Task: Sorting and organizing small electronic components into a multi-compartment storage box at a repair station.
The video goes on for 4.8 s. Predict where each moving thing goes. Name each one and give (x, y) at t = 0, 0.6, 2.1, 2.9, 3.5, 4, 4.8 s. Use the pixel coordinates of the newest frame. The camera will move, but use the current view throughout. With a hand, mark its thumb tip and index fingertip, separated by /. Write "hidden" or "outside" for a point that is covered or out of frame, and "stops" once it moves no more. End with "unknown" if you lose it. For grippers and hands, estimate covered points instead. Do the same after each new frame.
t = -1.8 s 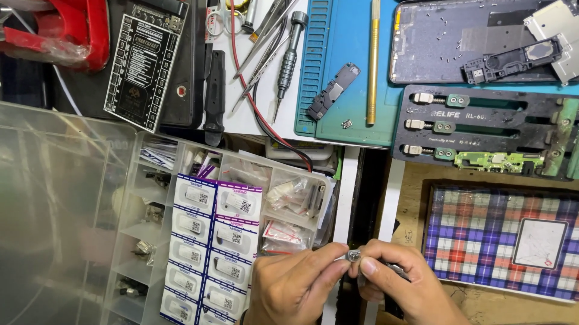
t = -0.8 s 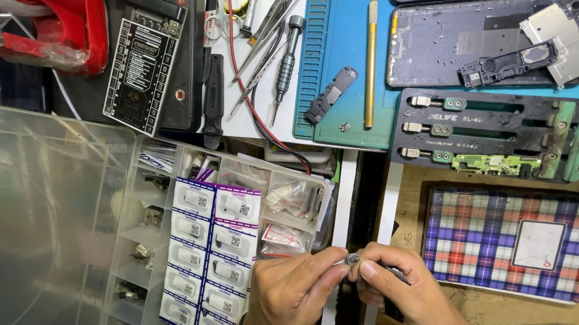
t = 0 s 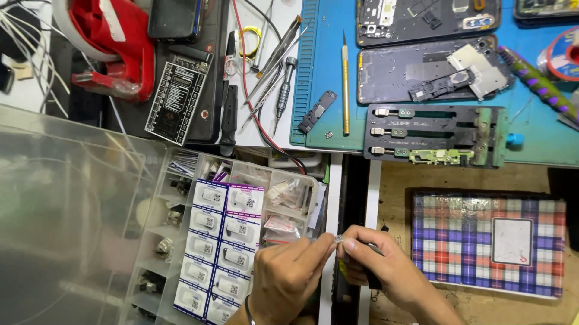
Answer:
small connector in clear wrapper: (338, 239) hidden (328, 111) stops
bunch of black and clear component packets: (372, 266) (365, 260) (378, 261) (392, 248) (396, 263) (395, 260) (425, 234)
small clear zip bag with red stripe: hidden hidden (313, 262) (351, 234) (353, 256) (386, 238) (429, 215)
left hand: (332, 243)/(330, 236) (319, 152)/(315, 151) (302, 244)/(329, 211) (301, 207)/(357, 201) (335, 258)/(340, 212) (385, 263)/(420, 233) (422, 211)/(440, 164)
right hand: (345, 240)/(348, 263) (340, 236)/(342, 251) (357, 231)/(352, 232) (374, 222)/(368, 217) (377, 231)/(371, 225) (383, 222)/(380, 233) (440, 188)/(419, 196)

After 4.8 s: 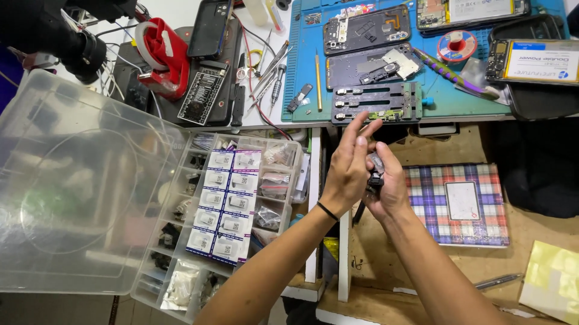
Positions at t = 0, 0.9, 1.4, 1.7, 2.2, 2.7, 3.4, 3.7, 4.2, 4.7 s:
bunch of black and clear component packets: (375, 178) (377, 162) (385, 173) (389, 171) (362, 186) (368, 185) (360, 187) (358, 186) (356, 191) (359, 193)
small clear component blister: hidden hidden hidden hidden hidden (358, 168) (348, 180) (339, 167) (344, 192) (341, 170)
left hand: (358, 142)/(368, 113) (382, 168)/(373, 117) (185, 182)/(179, 184) (166, 180)/(176, 187) (274, 174)/(271, 182) (359, 163)/(358, 170) (343, 177)/(343, 186) (333, 170)/(335, 166) (329, 191)/(335, 190) (336, 172)/(335, 175)
right hand: (379, 141)/(367, 149) (374, 133)/(357, 122) (384, 139)/(382, 151) (389, 133)/(386, 149) (359, 153)/(354, 165) (364, 146)/(357, 161) (355, 154)/(350, 170) (350, 156)/(347, 172) (343, 161)/(342, 180) (346, 158)/(341, 175)

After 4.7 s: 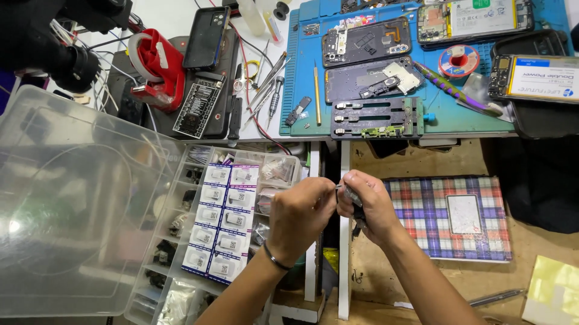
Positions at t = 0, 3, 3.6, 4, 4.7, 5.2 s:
bunch of black and clear component packets: (357, 209) (381, 191) (361, 204) (352, 206) (352, 222) (349, 220)
black component tape strip: hidden hidden (285, 176) (319, 175) (328, 220) (320, 218)
black component tape strip: hidden hidden (290, 161) (330, 172) (319, 203) (317, 204)
left hand: (334, 190)/(333, 193) (269, 115)/(268, 105) (284, 182)/(278, 176) (323, 184)/(316, 187) (312, 215)/(313, 219) (308, 218)/(308, 224)
right hand: (345, 173)/(340, 191) (381, 163)/(380, 172) (356, 171)/(353, 180) (338, 180)/(337, 191) (326, 194)/(325, 208) (321, 199)/(318, 212)

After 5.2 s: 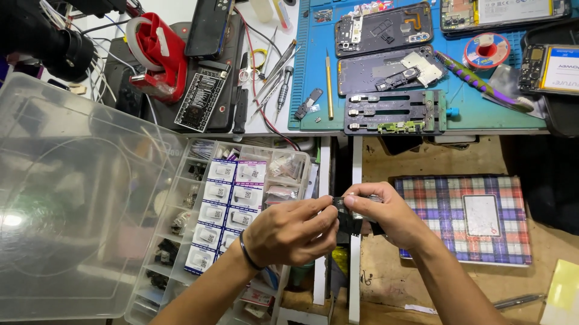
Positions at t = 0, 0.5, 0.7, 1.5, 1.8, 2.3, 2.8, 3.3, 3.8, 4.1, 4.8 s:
bunch of black and clear component packets: (375, 222) (381, 205) (378, 206) (385, 195) (390, 197) (387, 194) (396, 197) stops
black component tape strip: (345, 220) (320, 184) (330, 189) (355, 168) (378, 166) (379, 160) (386, 162) stops
black component tape strip: (341, 205) (351, 190) (349, 192) hidden hidden hidden hidden hidden hidden hidden hidden
left hand: (333, 220)/(334, 227) (314, 196)/(315, 188) (319, 198)/(324, 190) (349, 171)/(348, 164) (372, 169)/(370, 156) (367, 173)/(371, 163) (189, 184)/(192, 187) (181, 188)/(183, 188) (177, 190)/(184, 196) (186, 193)/(187, 195) (201, 179)/(203, 174)
right hand: (344, 199)/(340, 213) (364, 174)/(361, 183) (361, 176)/(359, 185) (381, 162)/(369, 169) (386, 159)/(378, 168) (379, 160)/(382, 177) (392, 155)/(393, 168) (391, 152)/(384, 159) (390, 152)/(384, 160) stops

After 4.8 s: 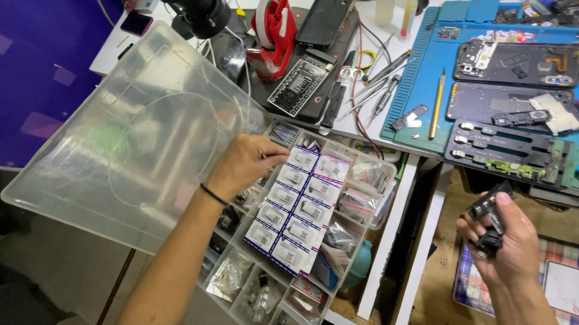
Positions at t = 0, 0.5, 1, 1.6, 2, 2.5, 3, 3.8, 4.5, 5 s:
black component tape strip: (488, 201) (488, 203) (488, 203) (485, 203) (484, 202) (485, 203) (484, 205) (478, 204) stops
small clear blister with metal connector: hidden (451, 217) (490, 228) (486, 216) (475, 210) (473, 208) (470, 206) (474, 209) (447, 208) (474, 220)
left hand: (289, 162)/(291, 157) (448, 225)/(455, 210) (485, 236)/(489, 221) (478, 227)/(481, 212) (465, 218)/(470, 205) (464, 214)/(467, 204) (461, 204)/(455, 219) (465, 206)/(458, 221) (444, 198)/(428, 209) (469, 228)/(465, 225)
right hand: (497, 194)/(488, 204) (496, 196)/(487, 209) (498, 197)/(490, 213) (496, 198)/(485, 213) (494, 197)/(486, 215) (492, 198)/(476, 205) (493, 197)/(479, 206) (486, 200)/(471, 214) (487, 199)/(478, 219) (488, 199)/(470, 209)

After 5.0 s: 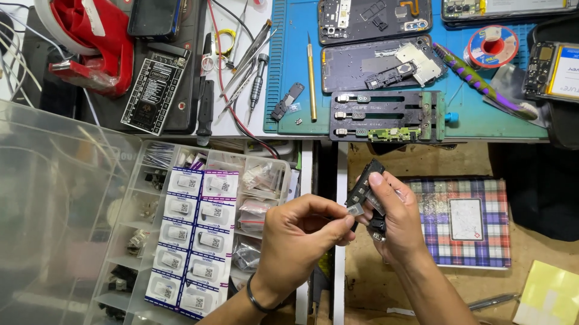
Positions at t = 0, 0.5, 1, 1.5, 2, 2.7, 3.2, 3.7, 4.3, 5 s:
bunch of black and clear component packets: (376, 223) (371, 224) (370, 224) (370, 224) (371, 225) (370, 226) (369, 226) (369, 228) (364, 230) (366, 235)
black component tape strip: (365, 184) (360, 186) (360, 185) (360, 186) (360, 189) (355, 193) (355, 193) (354, 193) (348, 198) (349, 201)
small clear blister with metal connector: (356, 209) (351, 206) (351, 205) (351, 205) (348, 203) (336, 192) (336, 193) (336, 193) (340, 197) (344, 197)
left hand: (353, 220)/(348, 218) (344, 213)/(347, 201) (343, 214)/(345, 201) (344, 215)/(344, 201) (340, 211)/(343, 196) (331, 200)/(331, 187) (331, 200)/(332, 189) (330, 199)/(330, 193) (335, 201)/(335, 198) (338, 201)/(335, 191)
right hand: (371, 174)/(360, 188) (365, 184)/(361, 200) (365, 184)/(362, 201) (365, 184)/(362, 199) (365, 184)/(361, 198) (362, 185)/(354, 195) (363, 185)/(354, 194) (361, 185)/(352, 195) (352, 190)/(346, 207) (354, 191)/(346, 206)

